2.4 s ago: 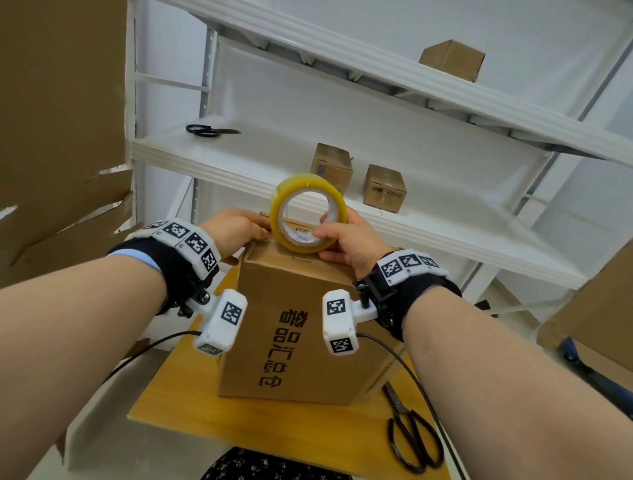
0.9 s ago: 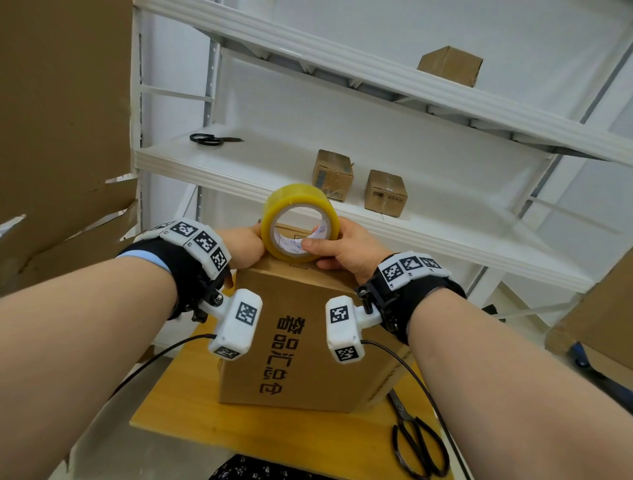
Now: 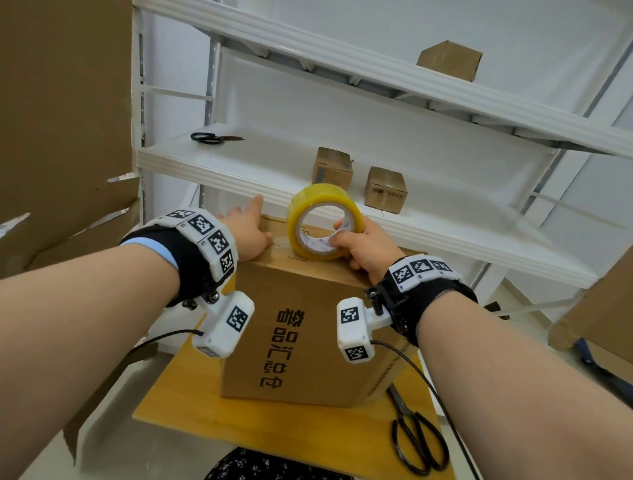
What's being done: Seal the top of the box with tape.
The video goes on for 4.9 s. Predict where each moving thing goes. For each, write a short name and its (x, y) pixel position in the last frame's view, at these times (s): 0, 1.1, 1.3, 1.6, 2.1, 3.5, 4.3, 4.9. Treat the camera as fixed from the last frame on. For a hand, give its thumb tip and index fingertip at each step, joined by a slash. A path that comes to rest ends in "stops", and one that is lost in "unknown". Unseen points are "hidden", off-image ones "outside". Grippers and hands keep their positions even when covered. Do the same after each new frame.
yellowish roll of packing tape: (324, 222) (315, 223) (331, 223) (345, 226) (339, 232) (392, 245) (408, 253) (412, 252)
left hand: (269, 234)/(256, 197) (278, 237)/(273, 243) (286, 242)/(273, 241) (286, 238)/(275, 240) (298, 240)/(296, 249) (330, 250)/(319, 250) (348, 260)/(339, 259) (367, 265)/(360, 264)
right hand: (329, 239)/(333, 228) (318, 238)/(329, 240) (340, 235)/(349, 232) (356, 233)/(361, 233) (338, 244)/(350, 244) (401, 252)/(405, 250) (411, 267)/(423, 240) (422, 261)/(426, 244)

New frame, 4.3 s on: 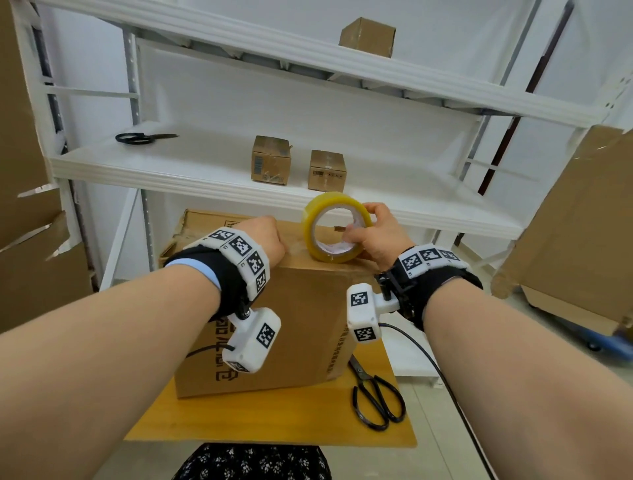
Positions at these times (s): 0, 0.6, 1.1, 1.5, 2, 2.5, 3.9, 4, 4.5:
yellowish roll of packing tape: (336, 228) (340, 226) (340, 229) (337, 215) (321, 209) stops
large black-handled scissors: (373, 390) (373, 390) (373, 390) (373, 390) (373, 390) (373, 390) (375, 396) (382, 391) (430, 294)
left hand: (280, 242)/(272, 243) (298, 245)/(292, 244) (306, 257)/(300, 256) (298, 233)/(297, 240) (298, 233)/(294, 243) (382, 265)/(369, 284) (366, 385)/(354, 389) (366, 382)/(354, 386) (378, 340)/(366, 343)
right hand: (339, 240)/(349, 213) (351, 233)/(352, 216) (337, 243)/(350, 233) (342, 233)/(371, 215) (366, 231)/(387, 221) (404, 280)/(405, 283) (392, 409)/(403, 414) (397, 408)/(411, 407) (423, 316)/(426, 323)

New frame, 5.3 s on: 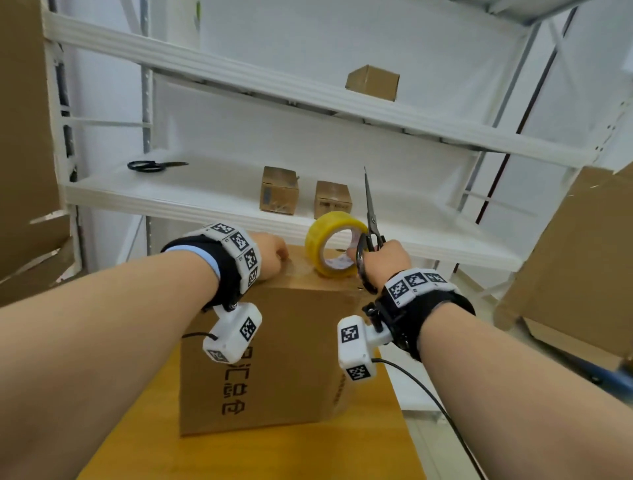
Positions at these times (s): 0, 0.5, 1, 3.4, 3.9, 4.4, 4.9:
yellowish roll of packing tape: (336, 244) (336, 244) (336, 244) (336, 244) (348, 239) (329, 230) (333, 232)
large black-handled scissors: (372, 236) (363, 245) (366, 242) (388, 223) (396, 206) (403, 257) (437, 318)
large cardboard box with printed characters: (269, 341) (267, 345) (267, 351) (286, 351) stops
left hand: (273, 261)/(287, 254) (273, 267)/(278, 258) (281, 271)/(273, 263) (305, 271)/(292, 273) (345, 250)/(327, 247) (331, 238)/(321, 252) (332, 239)/(327, 254)
right hand: (355, 247)/(367, 261) (359, 258)/(365, 272) (349, 256)/(353, 265) (374, 242)/(392, 242) (376, 231)/(398, 229) (368, 260)/(398, 282) (396, 306)/(431, 327)

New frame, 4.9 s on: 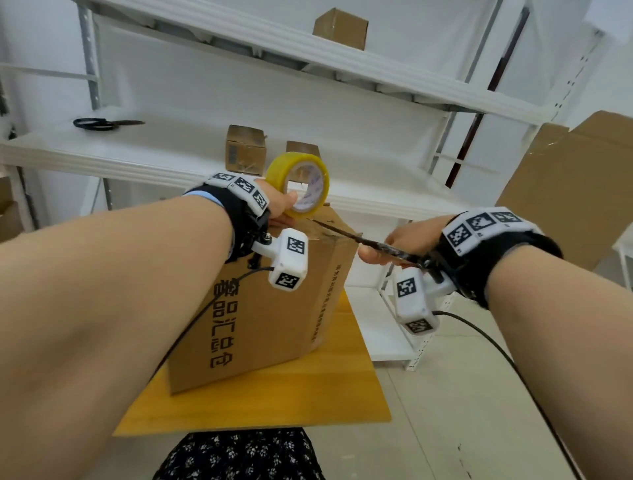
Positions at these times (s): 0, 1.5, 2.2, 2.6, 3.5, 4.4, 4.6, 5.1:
yellowish roll of packing tape: (298, 185) (314, 180) (310, 170) (323, 161) (415, 275) (400, 273) (406, 254) (428, 172)
large black-handled scissors: (388, 250) (338, 245) (344, 243) (380, 237) (375, 347) (359, 372) stops
left hand: (296, 190)/(291, 207) (307, 189)/(282, 182) (301, 177)/(276, 175) (309, 166)/(298, 183) (385, 259)/(379, 274) (375, 271)/(370, 284) (378, 251)/(372, 265) (388, 174)/(384, 192)
right hand: (357, 252)/(390, 271) (325, 248)/(362, 256) (318, 245)/(366, 261) (360, 239)/(399, 263) (374, 350)/(389, 366) (376, 343)/(373, 339) (424, 292)/(417, 279) (428, 201)/(431, 170)

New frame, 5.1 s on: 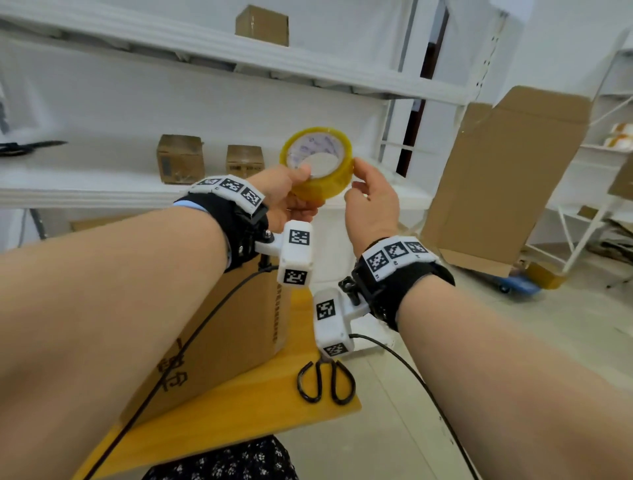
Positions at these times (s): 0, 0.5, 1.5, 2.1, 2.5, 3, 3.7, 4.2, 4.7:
yellowish roll of packing tape: (316, 163) (291, 160) (261, 202) (273, 195) (264, 186) (261, 198) (264, 197) (265, 191) (263, 186)
left hand: (310, 168)/(313, 186) (285, 162)/(290, 181) (266, 148)/(259, 179) (276, 202)/(263, 208) (269, 194)/(259, 197) (269, 195)/(258, 200) (269, 195)/(261, 202) (271, 186)/(267, 194) (270, 184)/(263, 191)
right hand: (354, 190)/(354, 159) (330, 164)/(329, 167) (295, 173)/(291, 175) (300, 181)/(293, 182) (296, 178)/(286, 177) (280, 171)/(287, 164) (286, 177)/(276, 171) (288, 182)/(288, 178) (282, 176)/(286, 178)

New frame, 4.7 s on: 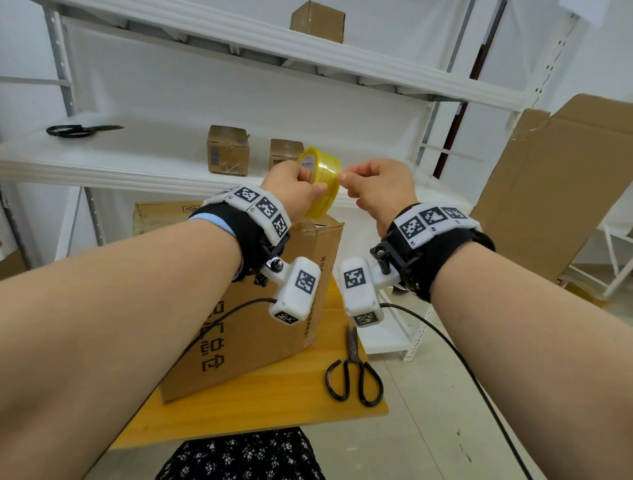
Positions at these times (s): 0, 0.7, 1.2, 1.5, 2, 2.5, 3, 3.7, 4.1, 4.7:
yellowish roll of packing tape: (319, 182) (312, 181) (324, 162) (323, 165) (311, 180) (325, 198) (322, 200) (323, 200) (324, 201) (330, 166)
left hand: (327, 181)/(318, 187) (320, 191)/(308, 188) (324, 195)/(318, 181) (325, 196)/(318, 184) (320, 183)/(308, 177) (324, 182)/(326, 190) (327, 189)/(324, 196) (326, 191)/(324, 196) (330, 193)/(326, 198) (332, 165)/(325, 164)
right hand: (339, 174)/(343, 175) (365, 170)/(362, 175) (348, 171)/(350, 186) (348, 178)/(353, 187) (379, 143)/(380, 153) (349, 171)/(341, 168) (346, 176)/(343, 177) (352, 178)/(345, 177) (351, 178)/(344, 179) (354, 164)/(349, 163)

